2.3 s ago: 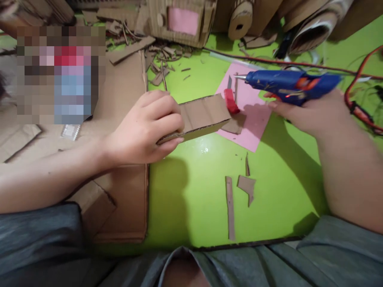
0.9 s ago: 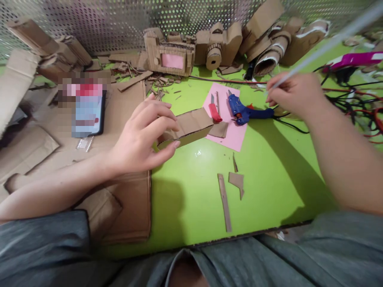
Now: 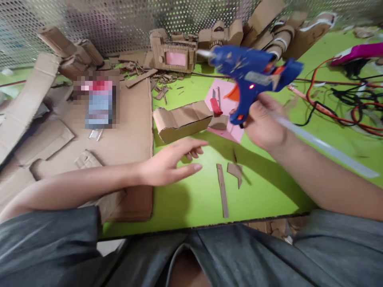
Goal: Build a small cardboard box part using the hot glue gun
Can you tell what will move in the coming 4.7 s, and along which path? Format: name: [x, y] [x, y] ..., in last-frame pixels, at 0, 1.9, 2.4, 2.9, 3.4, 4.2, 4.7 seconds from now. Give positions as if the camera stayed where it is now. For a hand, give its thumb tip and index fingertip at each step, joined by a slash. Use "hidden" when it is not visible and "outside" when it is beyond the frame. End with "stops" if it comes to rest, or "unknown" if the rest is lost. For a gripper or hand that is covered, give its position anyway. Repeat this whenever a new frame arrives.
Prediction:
blue hot glue gun: [251, 73] hidden [187, 130] [184, 124] [236, 110] [241, 132] [244, 137]
long translucent glue stick: [323, 146] [268, 139] [262, 131] [261, 127] [292, 151] [265, 122] [255, 125]
right hand: [245, 103]/[233, 102] [226, 137]/[219, 131] [227, 134]/[223, 129] [221, 140]/[222, 115] [201, 151]/[190, 138] [221, 151]/[218, 149] [218, 155]/[220, 151]

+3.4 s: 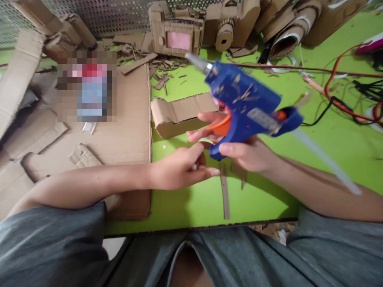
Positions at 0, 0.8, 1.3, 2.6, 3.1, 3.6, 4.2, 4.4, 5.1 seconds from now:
blue hot glue gun: [248, 104] [246, 128] [248, 133] [251, 135] [253, 133] [255, 133] stops
long translucent glue stick: [326, 159] [299, 123] [290, 127] [295, 133] hidden hidden hidden hidden hidden
left hand: [218, 172]/[208, 167] [180, 136]/[171, 118] [179, 138]/[170, 125] [177, 135]/[174, 121] [178, 134]/[174, 122] [177, 134]/[172, 120] [176, 138]/[173, 119] [174, 139]/[172, 120] [176, 132]/[175, 116]
right hand: [206, 152]/[193, 135] [225, 149]/[222, 147] [221, 153]/[224, 149] [222, 150]/[229, 151] [225, 147]/[231, 149] [225, 147]/[233, 150] [227, 147]/[235, 151] [227, 147]/[237, 152] [224, 143]/[233, 147]

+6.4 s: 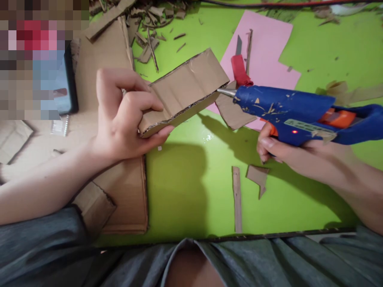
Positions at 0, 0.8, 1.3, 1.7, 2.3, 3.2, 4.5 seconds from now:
small cardboard box with rounded end: [183, 94] [182, 94] [182, 94] [182, 93] [178, 99] [187, 124] [190, 127]
blue hot glue gun: [301, 116] [304, 113] [306, 110] [308, 108] [324, 57] [306, 61] [306, 61]
long translucent glue stick: hidden hidden hidden hidden outside [306, 176] [306, 176]
left hand: [171, 131]/[165, 101] [174, 134]/[165, 99] [173, 134]/[164, 96] [174, 145]/[161, 99] [164, 129]/[148, 90] [166, 131]/[162, 107] [171, 136]/[177, 133]

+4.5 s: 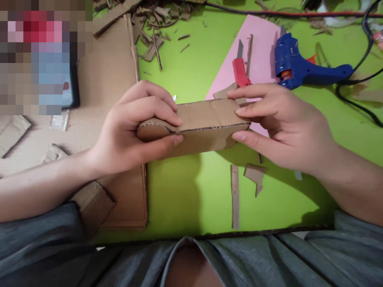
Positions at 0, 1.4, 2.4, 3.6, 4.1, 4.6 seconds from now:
small cardboard box with rounded end: [193, 125] [190, 125] [197, 105] [201, 105] stops
left hand: [174, 132]/[181, 130] [173, 125]/[175, 113] [184, 121]/[194, 117] [191, 114]/[190, 111] [190, 115]/[186, 116] [190, 114]/[186, 117]
right hand: [230, 136]/[228, 116] [226, 126]/[223, 116] [212, 122]/[210, 118] [223, 117]/[218, 112] [326, 35]/[260, 66] [265, 74]/[255, 42]

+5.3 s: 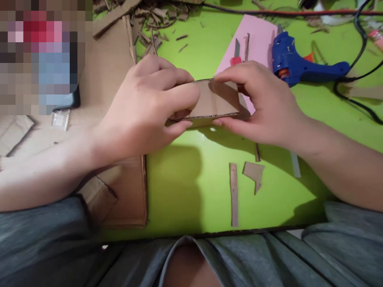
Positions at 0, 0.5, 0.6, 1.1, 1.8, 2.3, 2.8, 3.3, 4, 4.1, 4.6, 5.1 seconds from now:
small cardboard box with rounded end: [199, 104] [197, 103] [197, 104] [193, 105] [192, 104] [192, 105] [192, 104] [194, 103] [192, 95] stops
left hand: [188, 112]/[184, 115] [183, 115]/[178, 117] [185, 115]/[181, 120] [177, 122]/[175, 120] [176, 121]/[178, 116] [177, 122]/[174, 113] [178, 120]/[172, 114] [179, 119]/[172, 113] [177, 101]/[167, 87] [177, 102]/[167, 87] [181, 104]/[168, 89] [177, 103]/[163, 88]
right hand: [213, 119]/[204, 87] [215, 119]/[207, 96] [216, 117]/[207, 96] [210, 112]/[206, 114] [209, 114]/[207, 112] [208, 114]/[207, 110] [211, 116]/[203, 110] [220, 118]/[211, 105] [222, 99]/[210, 74] [222, 99]/[211, 75] [223, 101]/[212, 77] [224, 99]/[213, 73]

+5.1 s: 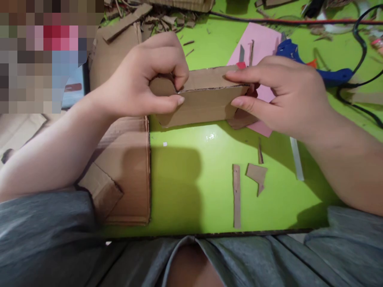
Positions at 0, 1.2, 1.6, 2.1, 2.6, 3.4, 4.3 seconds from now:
left hand: [184, 104]/[170, 90] [181, 102]/[176, 85] [181, 103]/[170, 89] [182, 105]/[174, 85] [180, 108]/[176, 83] [182, 103]/[170, 89] [183, 103]/[171, 89]
right hand: [228, 102]/[218, 77] [230, 103]/[221, 74] [230, 104]/[220, 76] [230, 103]/[220, 74] [228, 100]/[219, 75] [228, 104]/[219, 78] [226, 110]/[218, 77]

